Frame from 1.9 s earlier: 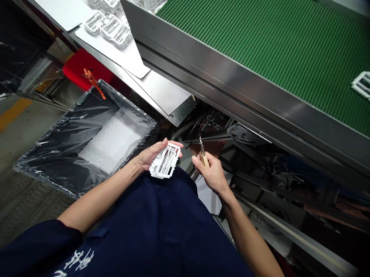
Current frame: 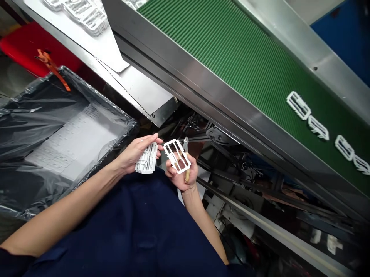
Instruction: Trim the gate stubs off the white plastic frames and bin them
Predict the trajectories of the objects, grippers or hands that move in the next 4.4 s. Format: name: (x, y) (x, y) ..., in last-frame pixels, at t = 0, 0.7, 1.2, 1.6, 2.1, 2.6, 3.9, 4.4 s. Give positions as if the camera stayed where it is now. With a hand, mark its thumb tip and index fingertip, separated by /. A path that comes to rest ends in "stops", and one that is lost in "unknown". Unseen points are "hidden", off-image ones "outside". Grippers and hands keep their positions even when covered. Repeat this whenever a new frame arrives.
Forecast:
cutting pliers with beige handles: (187, 159) (163, 156) (146, 151) (153, 90) stops
stack of white plastic frames: (147, 157) (145, 153) (132, 150) (99, 127) (83, 82) (83, 55) (75, 32) outside
single white plastic frame: (177, 156) (155, 149) hidden hidden hidden hidden hidden hidden
left hand: (159, 135)/(163, 142) (151, 130)/(156, 138) (129, 126)/(137, 132) (78, 102)/(95, 108) (65, 54)/(81, 67) (60, 10)/(79, 34) (75, 19)/(71, 24) outside
right hand: (186, 154)/(173, 159) (151, 158)/(157, 157) (131, 147)/(138, 144) (136, 81)/(145, 85) (69, 85)/(81, 85) (67, 56)/(80, 60) (71, 36)/(75, 32) (109, 55)/(113, 50)

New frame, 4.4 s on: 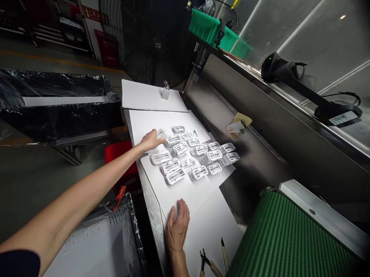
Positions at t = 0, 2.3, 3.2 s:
left hand: (166, 141)/(158, 136) outside outside

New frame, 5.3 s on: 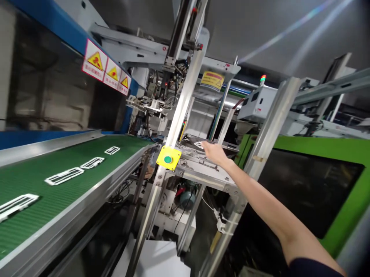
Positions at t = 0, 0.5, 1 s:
single white plastic frame: (199, 145) (190, 153) hidden
right hand: (205, 146)/(202, 143) (190, 155)/(188, 156) (190, 156)/(189, 154)

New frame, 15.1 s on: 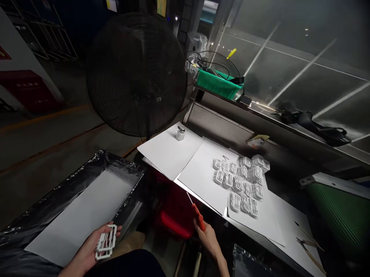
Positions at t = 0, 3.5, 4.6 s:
small bunch of white plastic frames: (106, 241) (114, 240) (107, 187)
orange-handled tool: (198, 214) (163, 175) (146, 198)
left hand: (114, 229)/(113, 224) (117, 230)/(114, 227) (111, 185)/(110, 185)
right hand: (196, 219)/(194, 227) (162, 176)/(167, 184) (142, 201)/(149, 209)

